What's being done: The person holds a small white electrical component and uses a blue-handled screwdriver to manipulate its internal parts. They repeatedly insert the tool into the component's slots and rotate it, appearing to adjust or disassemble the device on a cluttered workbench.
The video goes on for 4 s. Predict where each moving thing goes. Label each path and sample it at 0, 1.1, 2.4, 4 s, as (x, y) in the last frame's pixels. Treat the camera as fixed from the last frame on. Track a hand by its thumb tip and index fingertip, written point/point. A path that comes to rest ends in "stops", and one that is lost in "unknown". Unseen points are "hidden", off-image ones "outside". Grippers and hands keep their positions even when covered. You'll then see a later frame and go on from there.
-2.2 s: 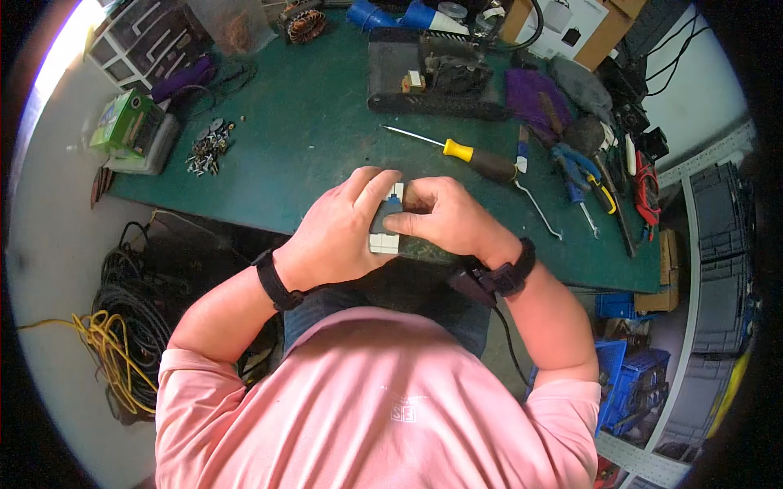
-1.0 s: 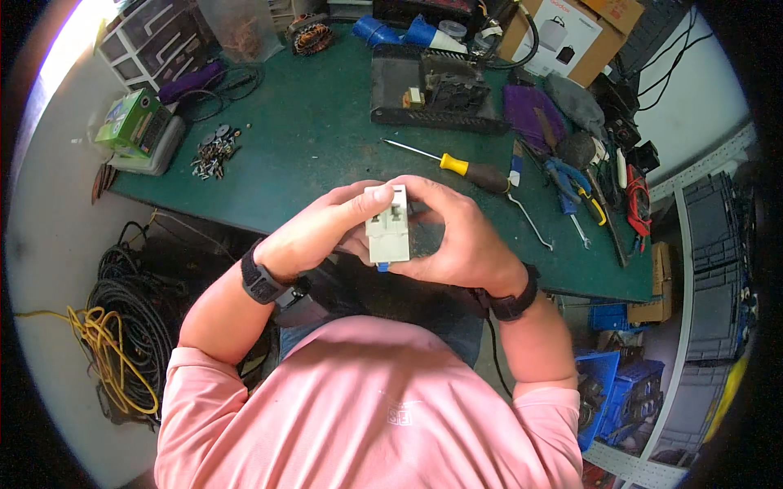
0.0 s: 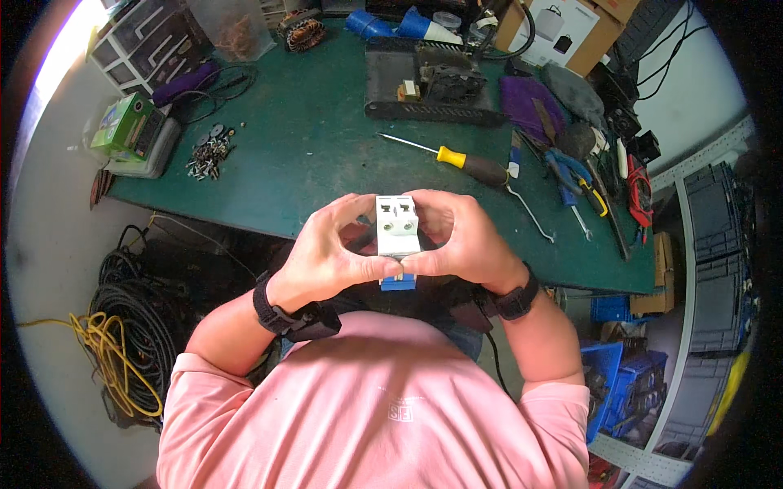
white circuit breaker with black tape: (396, 237) (391, 224) (388, 216) (381, 195)
left hand: (402, 270)/(385, 203) (382, 248)/(386, 186) (381, 249)/(375, 181) (376, 205)/(366, 165)
right hand: (402, 268)/(386, 205) (395, 251)/(388, 180) (392, 230)/(394, 180) (390, 196)/(384, 172)

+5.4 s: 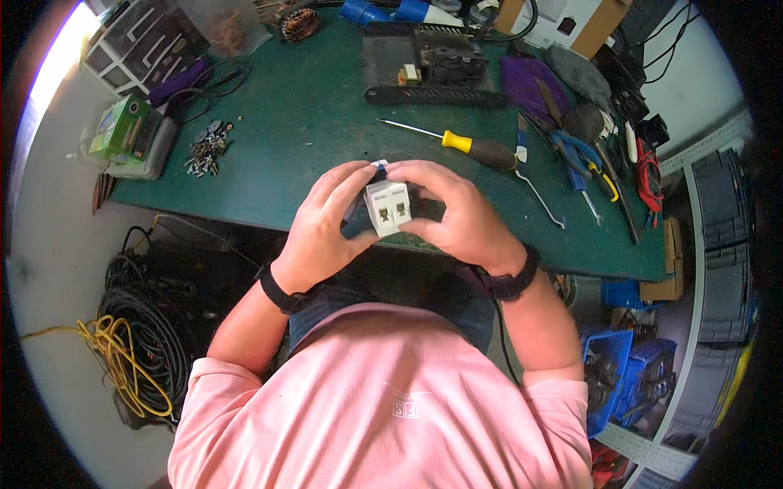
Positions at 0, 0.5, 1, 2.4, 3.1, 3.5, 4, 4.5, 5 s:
white circuit breaker with black tape: (387, 202) (402, 209) (411, 206) (403, 207) (401, 207) (402, 203) (395, 210) (390, 201) (364, 205)
left hand: (370, 230)/(374, 169) (381, 227)/(390, 180) (397, 237)/(401, 182) (392, 182)/(385, 176) (379, 162)/(379, 186) (391, 169)/(380, 162) (388, 215)/(383, 169) (390, 227)/(372, 165) (371, 192)/(356, 182)
right hand: (401, 225)/(392, 174) (428, 234)/(421, 188) (402, 233)/(427, 168) (395, 200)/(403, 159) (399, 206)/(407, 160) (402, 204)/(410, 157) (394, 225)/(416, 163) (402, 236)/(418, 181) (390, 195)/(399, 185)

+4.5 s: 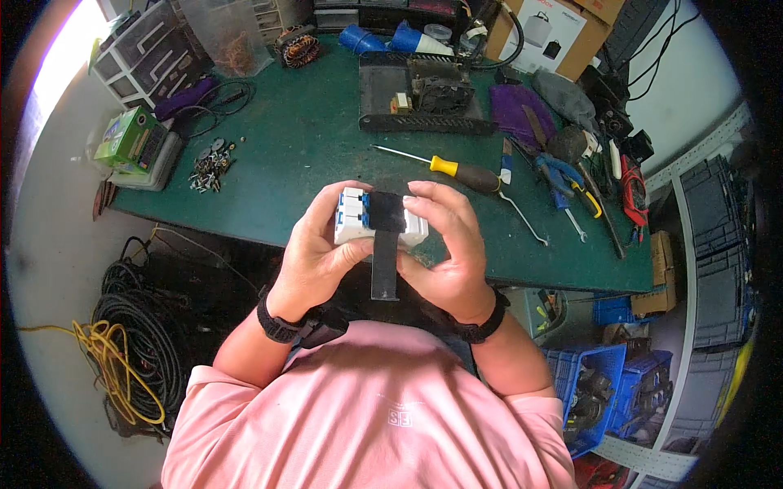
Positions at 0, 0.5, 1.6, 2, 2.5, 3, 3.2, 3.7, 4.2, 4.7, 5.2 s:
white circuit breaker with black tape: (380, 219) (357, 224) (344, 202) (348, 225) (347, 230) (360, 235) (361, 238) (362, 235) (363, 235) (356, 236) (340, 235)
left hand: (380, 242)/(365, 187) (364, 212)/(350, 203) (301, 175)/(356, 173) (329, 215)/(355, 203) (367, 263)/(362, 236) (369, 266)/(374, 237) (369, 266)/(378, 235) (371, 265)/(385, 236) (372, 266)/(387, 235) (361, 270)/(382, 236) (347, 279)/(363, 213)
right hand: (391, 251)/(405, 201) (381, 214)/(389, 205) (361, 249)/(376, 175) (352, 257)/(365, 191) (358, 258)/(364, 196) (375, 254)/(379, 203) (366, 251)/(377, 208) (366, 227)/(387, 209) (376, 194)/(399, 212) (362, 195)/(393, 214) (384, 278)/(392, 212)

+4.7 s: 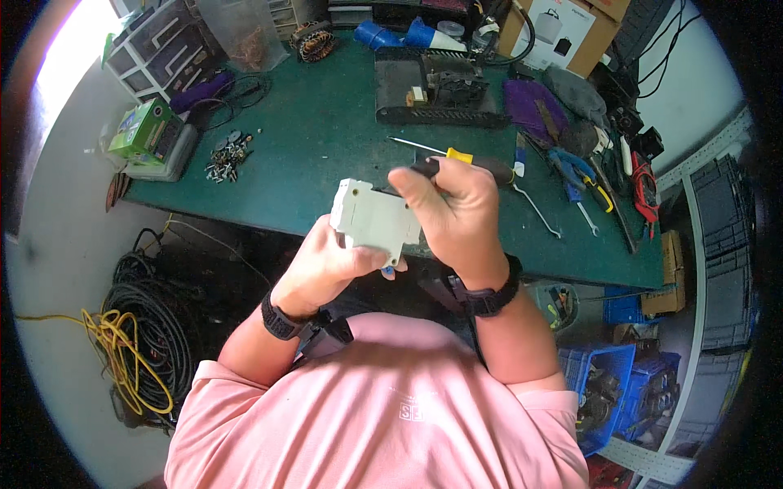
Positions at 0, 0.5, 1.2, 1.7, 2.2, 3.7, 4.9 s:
white circuit breaker with black tape: (374, 221) (358, 220) (355, 208) (368, 220) (366, 226) (362, 223) (376, 189)
left hand: (379, 255)/(399, 223) (365, 263)/(381, 200) (347, 230)/(369, 180) (370, 236)/(381, 194) (375, 232)/(363, 176) (375, 254)/(377, 198) (396, 224)/(348, 160)
right hand: (381, 179)/(411, 200) (402, 261)/(411, 195) (430, 231)/(430, 197) (412, 247)/(413, 212) (401, 265)/(404, 235) (402, 243)/(399, 189) (375, 217)/(397, 183)

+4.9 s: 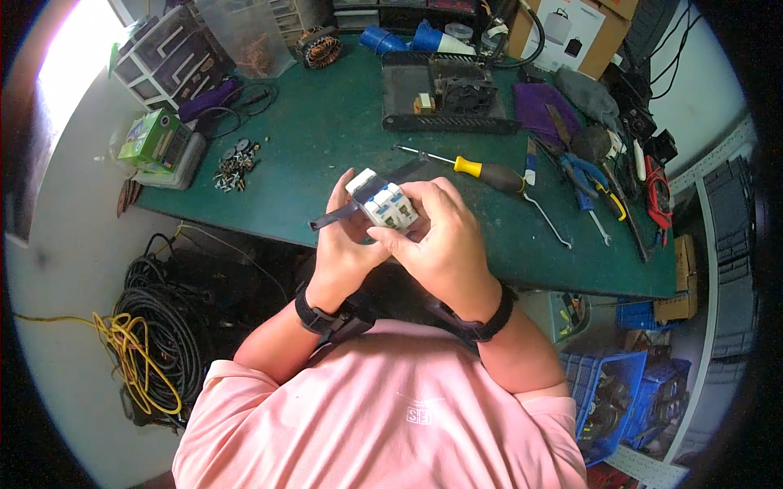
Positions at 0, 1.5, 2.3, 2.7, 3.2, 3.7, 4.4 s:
white circuit breaker with black tape: (382, 202) (378, 195) (377, 184) (377, 184) (377, 184) (377, 184) (384, 186)
blue-handled chisel-like screwdriver: (569, 160) (569, 160) (569, 160) (569, 160) (569, 160) (579, 160) (644, 105)
left hand: (402, 237)/(355, 170) (337, 212)/(329, 195) (344, 217)/(338, 199) (320, 209)/(318, 192) (295, 217)/(292, 201) (342, 219)/(331, 178) (376, 198)/(367, 157)
right hand: (381, 230)/(402, 195) (387, 203)/(383, 164) (406, 191)/(405, 144) (577, 190)/(583, 163) (571, 203)/(592, 183) (591, 202)/(597, 189) (708, 116)/(700, 95)

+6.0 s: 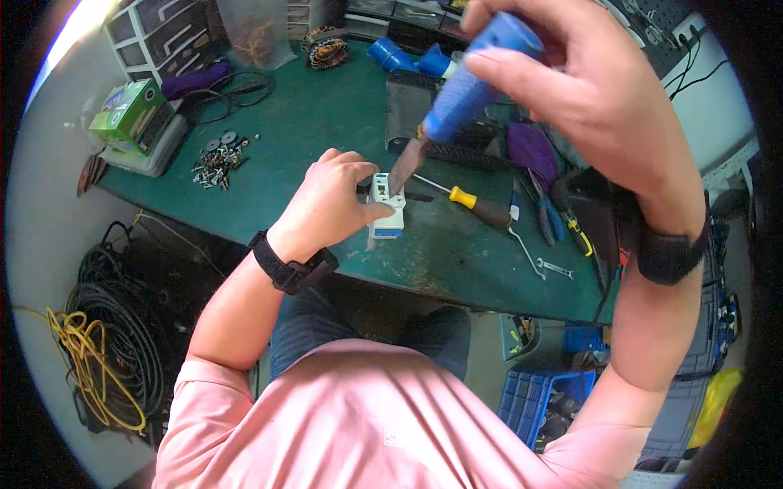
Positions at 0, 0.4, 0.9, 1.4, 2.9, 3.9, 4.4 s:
blue-handled chisel-like screwdriver: (443, 116) (410, 101) (399, 100) (389, 87) (424, 90) (407, 92) (402, 93)
black rubber mallet: (581, 214) hidden hidden hidden (662, 102) hidden hidden
left hand: (379, 213)/(372, 174) (376, 214)/(371, 174) (433, 114)/(427, 93) (440, 47)/(423, 77) (465, 63)/(447, 84) (445, 66)/(435, 70) (441, 59)/(434, 74)
right hand: (490, 74)/(499, 49) (421, 36)/(435, 33) (411, 61)/(416, 34) (516, 42)/(512, 44) (676, 180)/(664, 172) (690, 74)/(675, 95) (693, 67)/(703, 114)

